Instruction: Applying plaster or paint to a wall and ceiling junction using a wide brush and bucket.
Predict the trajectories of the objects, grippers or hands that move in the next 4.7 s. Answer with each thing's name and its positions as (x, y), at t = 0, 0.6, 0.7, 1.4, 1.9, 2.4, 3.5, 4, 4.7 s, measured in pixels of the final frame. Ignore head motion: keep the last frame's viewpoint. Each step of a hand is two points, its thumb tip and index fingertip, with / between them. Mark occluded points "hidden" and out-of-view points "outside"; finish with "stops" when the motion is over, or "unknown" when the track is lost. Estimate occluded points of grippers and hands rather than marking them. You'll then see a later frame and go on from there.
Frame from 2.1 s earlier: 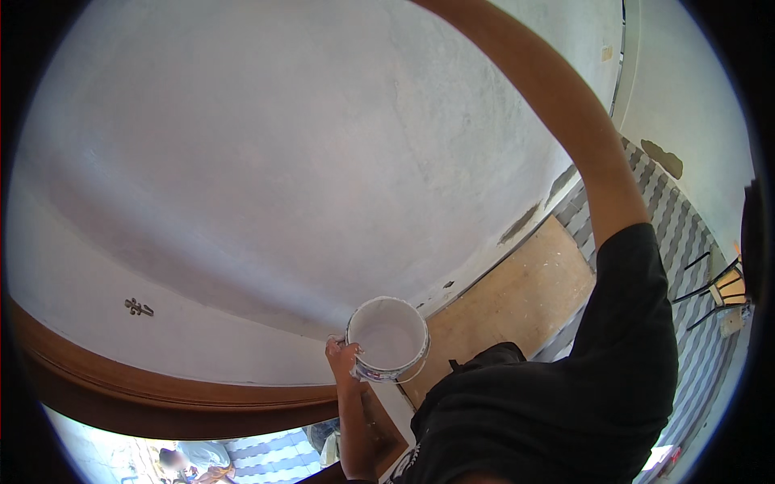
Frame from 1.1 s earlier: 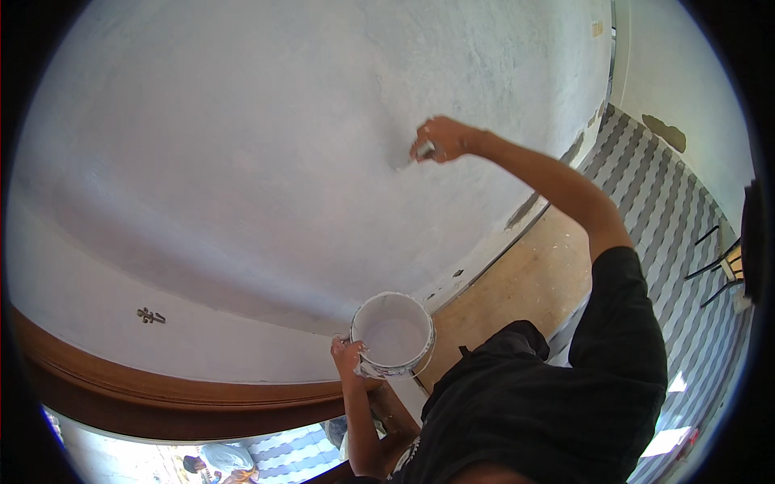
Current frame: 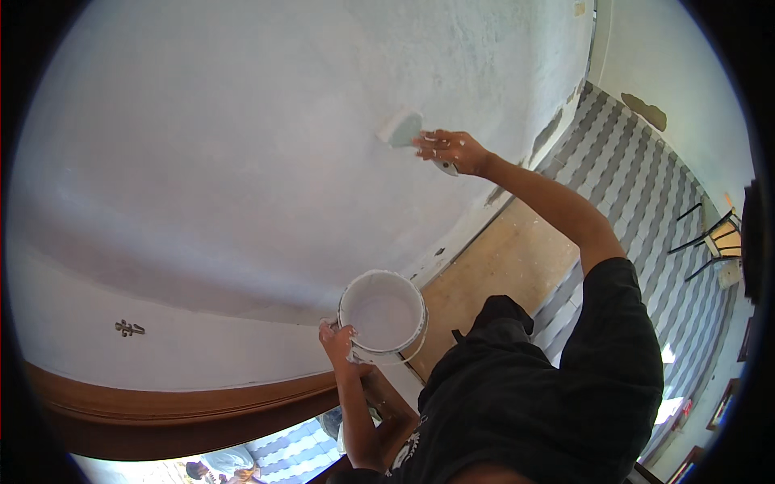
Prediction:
white paint bucket: (381, 315) (383, 301) (384, 300) (387, 293) (392, 275) (391, 295) (373, 290) (371, 289) (367, 288)
wide grey-green paintbrush: (415, 138) (436, 279) (416, 295) (391, 284) (415, 206) (347, 109) (343, 123) (307, 67) (379, 176)
left hand: (351, 329)/(342, 324) (357, 313)/(349, 304) (359, 312)/(353, 302) (357, 307)/(350, 301) (361, 290)/(352, 283) (363, 311)/(356, 308) (345, 301)/(337, 296) (342, 294)/(335, 289) (341, 291)/(334, 284)
right hand: (434, 158)/(422, 155) (450, 264)/(451, 266) (426, 284)/(426, 286) (403, 274)/(401, 274) (436, 195)/(421, 193) (346, 108)/(345, 100) (351, 126)/(354, 126) (321, 71)/(328, 71) (383, 170)/(387, 173)

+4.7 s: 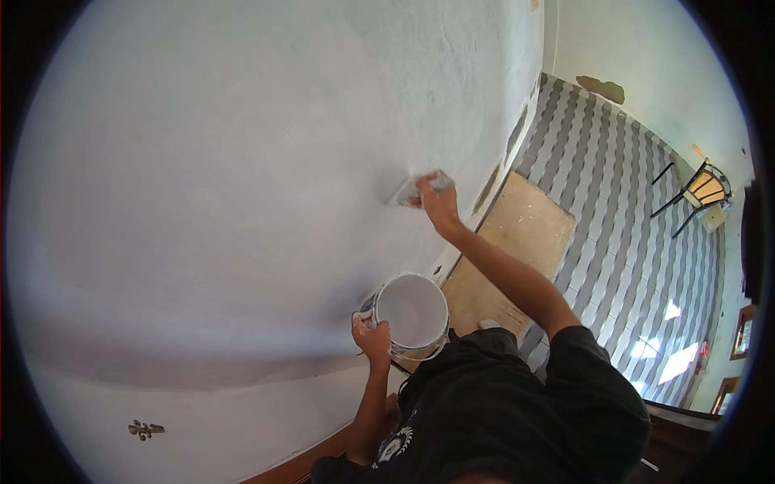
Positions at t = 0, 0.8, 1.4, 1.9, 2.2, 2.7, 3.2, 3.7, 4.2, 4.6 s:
white paint bucket: (409, 312) (414, 311) (415, 314) (414, 311) (425, 305) (452, 292) (431, 284) (418, 273) (410, 288) (392, 311)
wide grey-green paintbrush: (415, 188) (417, 161) (418, 136) (478, 252) (457, 292) (453, 293) (483, 263) (465, 218) (425, 149) (423, 160)
left hand: (381, 322)/(371, 317) (386, 320)/(377, 313) (385, 323)/(375, 318) (388, 324)/(378, 317) (394, 321)/(386, 313) (436, 309)/(429, 302) (406, 307)/(393, 303) (386, 297)/(371, 292) (379, 314)/(365, 311) (365, 336)/(351, 333)
right hand: (420, 181)/(423, 183) outside (432, 138)/(431, 137) (483, 248)/(482, 244) (459, 293)/(455, 288) (448, 299)/(446, 290) (497, 259)/(488, 256) (488, 210)/(475, 207) (439, 152)/(433, 147) (428, 158)/(426, 156)

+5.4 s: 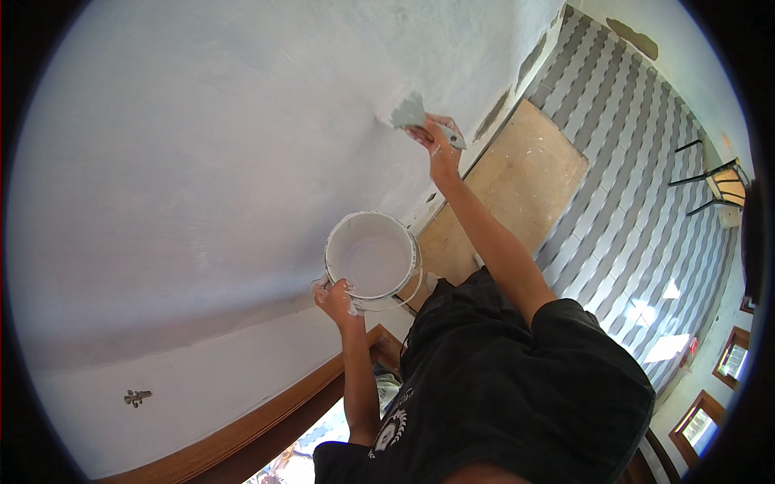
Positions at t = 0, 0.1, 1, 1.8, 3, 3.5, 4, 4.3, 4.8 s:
wide grey-green paintbrush: (418, 117) (428, 129) (420, 113) (415, 129) (428, 164) (406, 113) (444, 154) (444, 155) (414, 94)
right hand: (430, 118)/(429, 114) (440, 127)/(439, 125) (431, 117)/(430, 114) (418, 127)/(417, 127) (429, 163)/(428, 162) (439, 112)/(435, 107) (451, 157)/(450, 155) (448, 155)/(447, 153) (433, 93)/(427, 87)

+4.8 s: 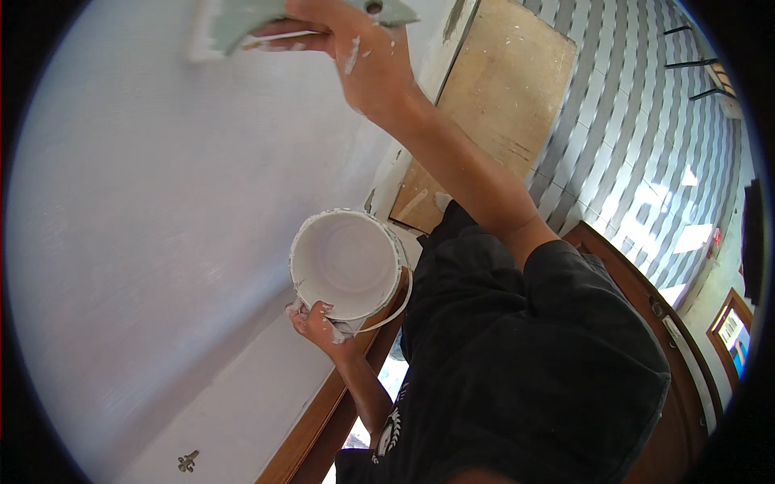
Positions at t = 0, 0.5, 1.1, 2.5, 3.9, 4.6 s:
wide grey-green paintbrush: (276, 15) (382, 56) (372, 110) (394, 113) (368, 74) outside
left hand: (323, 305)/(306, 299) (326, 303)/(309, 296) (327, 307)/(309, 299) (327, 303)/(310, 301) (332, 295)/(316, 291) (331, 292)/(316, 290)
right hand: outside (400, 59)/(395, 56) (372, 111)/(370, 109) (403, 116)/(403, 111) (389, 82)/(389, 77) outside

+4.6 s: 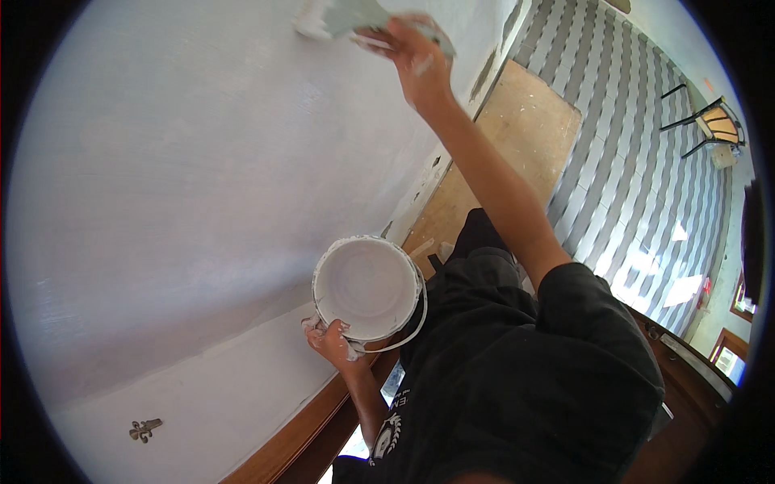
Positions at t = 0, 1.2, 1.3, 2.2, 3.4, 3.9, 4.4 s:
wide grey-green paintbrush: (363, 17) (420, 131) (422, 131) (400, 45) (332, 98) hidden hidden
left hand: (338, 321)/(322, 317) (340, 319)/(323, 315) (340, 319)/(323, 314) (342, 315)/(329, 313) (349, 314)/(337, 314) (355, 313)/(345, 316) (352, 313)/(343, 318)
right hand: (401, 33)/(396, 28) (432, 133)/(431, 131) (432, 131)/(432, 130) (426, 50)/(425, 30) (338, 107)/(326, 102) unknown

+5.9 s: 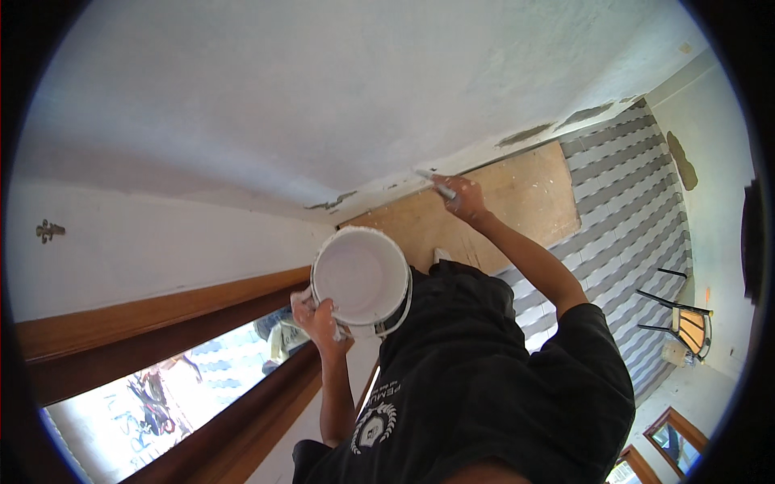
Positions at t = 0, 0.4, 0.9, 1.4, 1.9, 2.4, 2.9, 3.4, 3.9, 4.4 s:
white paint bucket: (361, 277) (358, 274) (355, 276) (353, 272) (354, 269) (367, 268) (362, 267) (351, 270) (339, 272) (334, 270)
wide grey-green paintbrush: (437, 185) (467, 217) (405, 284) (363, 272) (354, 269) (408, 296) (445, 252) (465, 181) (464, 197) (452, 172)
left hand: (329, 302)/(317, 293) (329, 293)/(318, 285) (325, 285)/(319, 275) (324, 277)/(319, 267) (325, 273)/(317, 264) (330, 274)/(321, 265) (323, 274)/(315, 264) (310, 281)/(301, 270) (301, 279)/(292, 270) (297, 278)/(288, 269)
right hand: (441, 193)/(435, 183) (494, 218)/(484, 213) (423, 287)/(417, 279) (363, 272)/(364, 267) (358, 264)/(354, 263) (426, 303)/(418, 287) (461, 267)/(452, 242) (476, 190)/(477, 176) (470, 201)/(471, 191) (451, 172)/(447, 165)

